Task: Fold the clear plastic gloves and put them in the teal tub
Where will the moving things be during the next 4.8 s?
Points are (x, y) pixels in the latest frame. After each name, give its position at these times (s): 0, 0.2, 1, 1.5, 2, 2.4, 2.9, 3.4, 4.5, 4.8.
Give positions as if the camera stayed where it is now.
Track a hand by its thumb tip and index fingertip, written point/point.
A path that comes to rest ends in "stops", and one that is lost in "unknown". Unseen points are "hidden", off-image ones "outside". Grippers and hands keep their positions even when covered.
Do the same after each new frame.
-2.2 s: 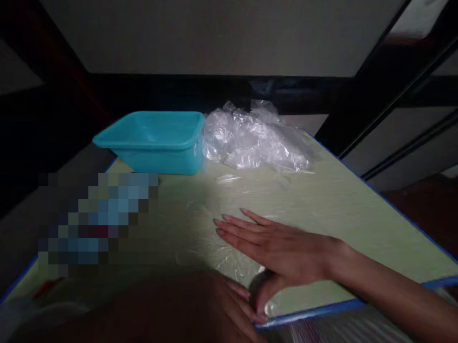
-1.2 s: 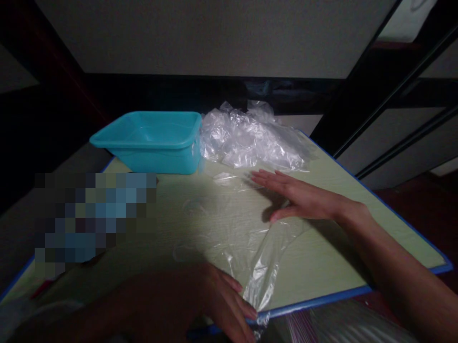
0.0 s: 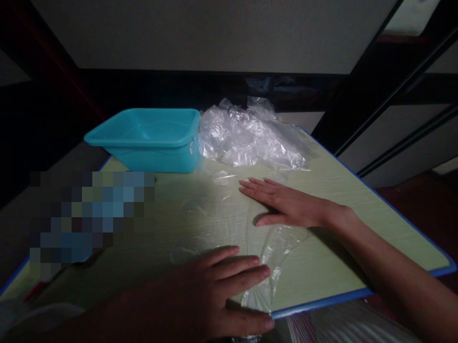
flat clear plastic bag: (233, 234) (233, 234) (235, 235) (236, 238) (239, 239) (238, 241) (235, 240) (234, 241) (242, 239) (241, 234)
left hand: outside/(274, 326) outside/(274, 341) outside/(280, 335) (221, 236)/(226, 202) (222, 242)/(225, 201) (221, 247)/(224, 202) (216, 232)/(216, 196) (222, 222)/(223, 191) (207, 194)/(208, 179) (209, 183)/(209, 178)
right hand: (255, 229)/(239, 190) (257, 222)/(242, 188) (247, 239)/(229, 192) (237, 248)/(228, 195) (263, 219)/(252, 183) (255, 213)/(243, 175) (248, 220)/(234, 192) (239, 226)/(227, 189) (258, 201)/(254, 182) (272, 181)/(272, 187)

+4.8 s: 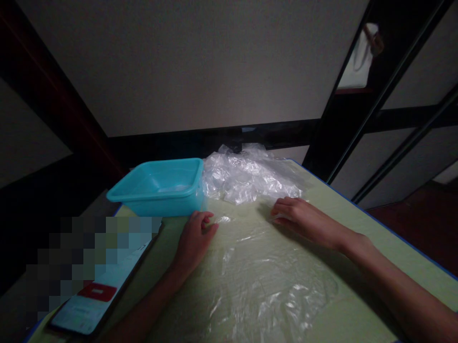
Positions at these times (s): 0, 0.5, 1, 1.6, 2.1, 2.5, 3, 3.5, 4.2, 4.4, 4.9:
flat clear plastic bag: (250, 280) (253, 281) (254, 282) (259, 280) (264, 282) (265, 280) (266, 277) (267, 275) (268, 270) stops
left hand: (214, 224)/(214, 219) (214, 222)/(215, 226) (215, 221)/(216, 225) (222, 246)/(226, 252) (225, 277)/(231, 285) (238, 286)/(254, 252) (238, 289)/(253, 255) (238, 292)/(253, 256) (231, 268)/(249, 254) (230, 262)/(243, 250) (225, 257)/(237, 249)
right hand: (273, 218)/(274, 224) (274, 222)/(275, 221) (277, 220)/(277, 223) (284, 223)/(281, 227) (291, 223)/(292, 233) (268, 236)/(259, 244) (264, 237)/(252, 242) (261, 232)/(258, 228) (277, 211)/(273, 210) (276, 213)/(273, 215) (287, 222)/(285, 226)

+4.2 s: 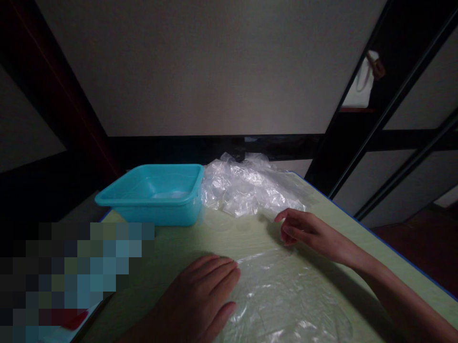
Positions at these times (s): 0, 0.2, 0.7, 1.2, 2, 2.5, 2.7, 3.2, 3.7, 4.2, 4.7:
flat clear plastic bag: (269, 300) (268, 299) (267, 298) (266, 296) (264, 297) (249, 283) (244, 282) (242, 285) (241, 285) (242, 285) (242, 281)
left hand: (227, 294)/(248, 277) (226, 286)/(241, 272) (220, 279)/(234, 270) (220, 278)/(235, 269) (220, 276)/(233, 262) (217, 274)/(233, 252) (224, 287)/(241, 276) (224, 290)/(232, 294) (224, 289)/(231, 297) (220, 281)/(232, 282) (209, 258)/(220, 239)
right hand: (280, 228)/(275, 226) (279, 230)/(275, 232) (290, 241)/(288, 245) (294, 223)/(287, 228) (290, 238)/(292, 247) (280, 222)/(272, 218) (256, 290)/(242, 239) (239, 332)/(226, 252) (261, 292)/(252, 235) (279, 263)/(270, 220) (280, 265)/(269, 225)

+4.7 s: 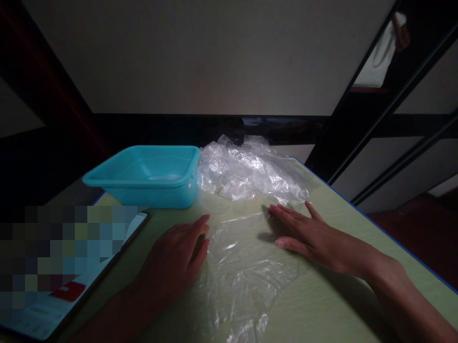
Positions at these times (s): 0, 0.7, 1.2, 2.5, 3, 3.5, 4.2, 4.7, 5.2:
flat clear plastic bag: (236, 260) (235, 263) (231, 265) (229, 262) (229, 261) (228, 259) (228, 261) (227, 261) (227, 258)
left hand: (204, 238)/(215, 221) (206, 243)/(220, 227) (211, 247)/(223, 238) outside/(247, 289) (221, 283)/(242, 270) (225, 278)/(236, 252) (220, 261)/(231, 247) (212, 250)/(223, 242) (236, 331)/(252, 282)
right hand: (274, 246)/(266, 208) (268, 245)/(258, 212) outside/(272, 334) (254, 291)/(258, 303) (244, 273)/(249, 284) (250, 297)/(258, 287) (248, 302)/(257, 288) (250, 296)/(258, 290) (256, 255)/(253, 256)

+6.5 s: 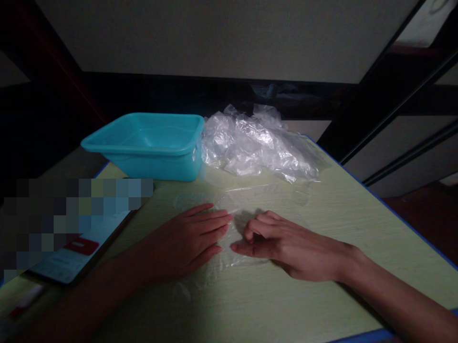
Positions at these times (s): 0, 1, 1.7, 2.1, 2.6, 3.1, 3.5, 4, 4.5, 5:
flat clear plastic bag: (233, 229) (234, 230) (235, 229) (235, 228) (235, 228) (236, 228) (240, 231) (242, 242) (247, 251) (252, 254)
left hand: (219, 243)/(230, 230) (231, 244)/(230, 209) (236, 253)/(231, 212) (237, 255)/(230, 212) (234, 248)/(242, 220) (253, 309)/(264, 254) (255, 311)/(266, 261) (256, 325)/(270, 265) outside/(272, 289) outside/(278, 291)
right hand: (260, 250)/(231, 253) (240, 231)/(228, 203) (246, 234)/(251, 193) (258, 225)/(264, 187) (259, 219)/(252, 192) (264, 211)/(252, 201) (266, 213)/(257, 212) (257, 238)/(242, 206) (263, 232)/(248, 218) (257, 228)/(242, 208)

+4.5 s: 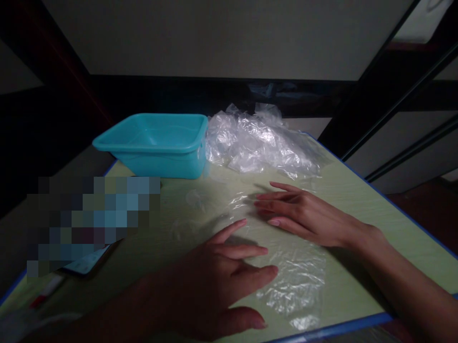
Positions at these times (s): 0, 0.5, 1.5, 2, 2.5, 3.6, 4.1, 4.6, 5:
flat clear plastic bag: (253, 242) (258, 245) (265, 255) (264, 254) (263, 253) (260, 253) (259, 250) stops
left hand: (269, 329)/(279, 277) (270, 337)/(284, 279) (268, 322)/(275, 273) (266, 309)/(270, 269) (262, 306)/(270, 273) (224, 225)/(238, 227) (227, 227)/(235, 228) stops
right hand: (268, 224)/(253, 212) (262, 221)/(246, 203) (263, 217)/(249, 200) (259, 222)/(246, 195) (267, 208)/(250, 190) outside/(275, 278) (302, 324)/(289, 267) (308, 333)/(294, 295) outside/(300, 310)

